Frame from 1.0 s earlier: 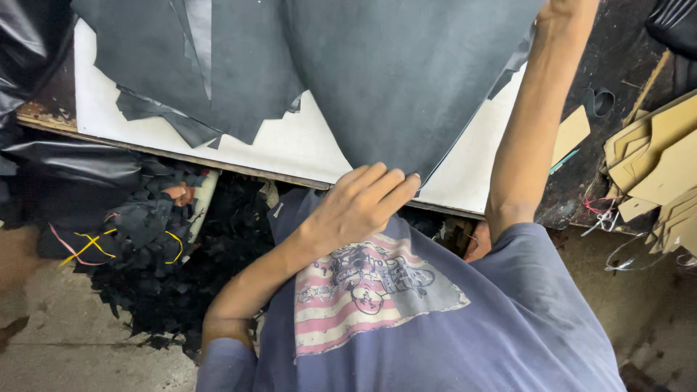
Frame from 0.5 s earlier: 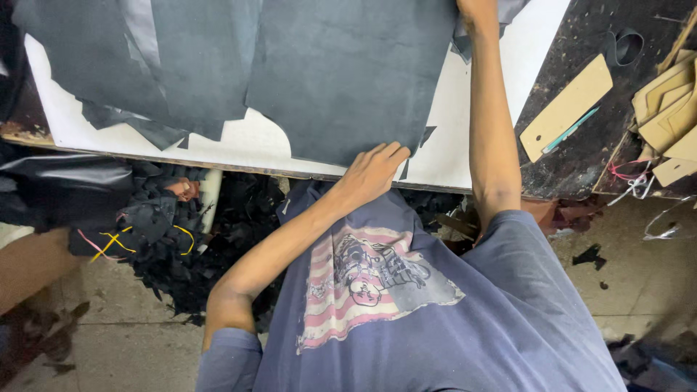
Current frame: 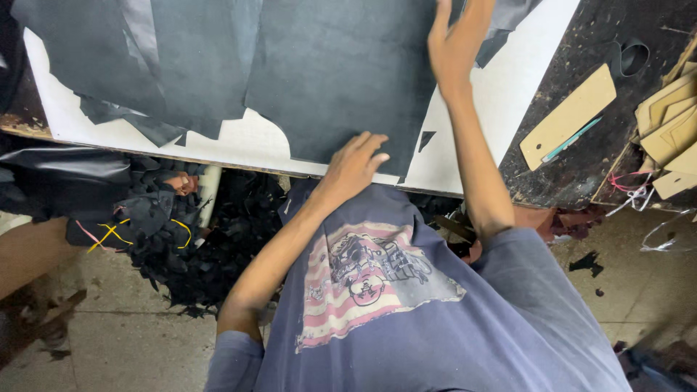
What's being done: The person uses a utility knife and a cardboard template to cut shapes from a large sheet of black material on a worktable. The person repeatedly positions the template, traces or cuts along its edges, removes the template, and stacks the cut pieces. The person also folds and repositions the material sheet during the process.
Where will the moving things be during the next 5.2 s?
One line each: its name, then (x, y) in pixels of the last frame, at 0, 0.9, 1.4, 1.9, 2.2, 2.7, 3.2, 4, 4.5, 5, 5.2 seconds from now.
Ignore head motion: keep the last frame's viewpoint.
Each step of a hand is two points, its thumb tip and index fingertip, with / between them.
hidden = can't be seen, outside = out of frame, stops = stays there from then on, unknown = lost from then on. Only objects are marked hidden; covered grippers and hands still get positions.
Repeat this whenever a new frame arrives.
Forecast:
large black leather sheet: (343, 76) (300, 60) stops
black leather offcut with orange number: (204, 57) (204, 57) (204, 57) (204, 57) (225, 50) (264, 48) (374, 112) (340, 61) stops
shiny black leather strip: (142, 33) hidden hidden hidden hidden hidden (403, 131) (392, 132) (383, 126) (354, 101) (352, 129)
small matte black leather piece: hidden hidden hidden hidden hidden hidden hidden hidden (389, 96) (485, 95) (425, 162)
left hand: (378, 156)/(378, 138) (129, 135)/(136, 135) (135, 138)/(114, 140) (132, 125)/(103, 117) (172, 111)/(129, 83) (178, 105)/(148, 78) (294, 115)/(271, 68) (354, 136)/(357, 120) (338, 126)/(335, 119) (319, 110)/(308, 81) (403, 203)/(420, 156)

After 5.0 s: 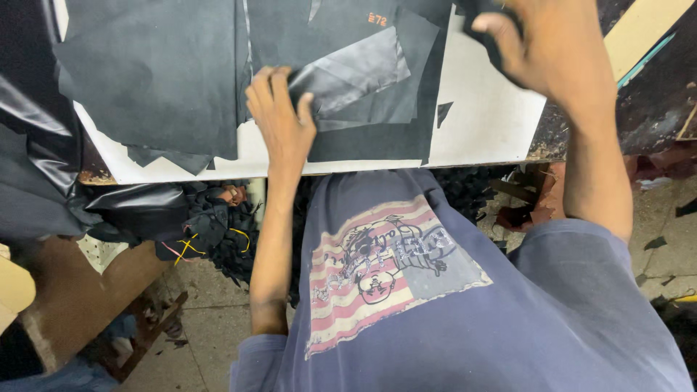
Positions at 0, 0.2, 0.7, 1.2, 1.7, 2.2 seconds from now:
shiny black leather strip: (348, 74) (351, 105) stops
small matte black leather piece: (485, 33) (429, 130) (323, 79) (310, 81) stops
wide black leather panel: (153, 71) (153, 71) (153, 71) (157, 74) (168, 63) outside
left hand: (309, 95)/(288, 67) (413, 179)/(424, 124) (256, 105)/(240, 81) (194, 160)/(164, 153) (193, 168)/(176, 159) (190, 139)/(169, 143)
right hand: (484, 26)/(499, 13) (403, 167)/(406, 151) (367, 69)/(378, 39) (227, 61)/(237, 38) (201, 25)/(183, 26) outside

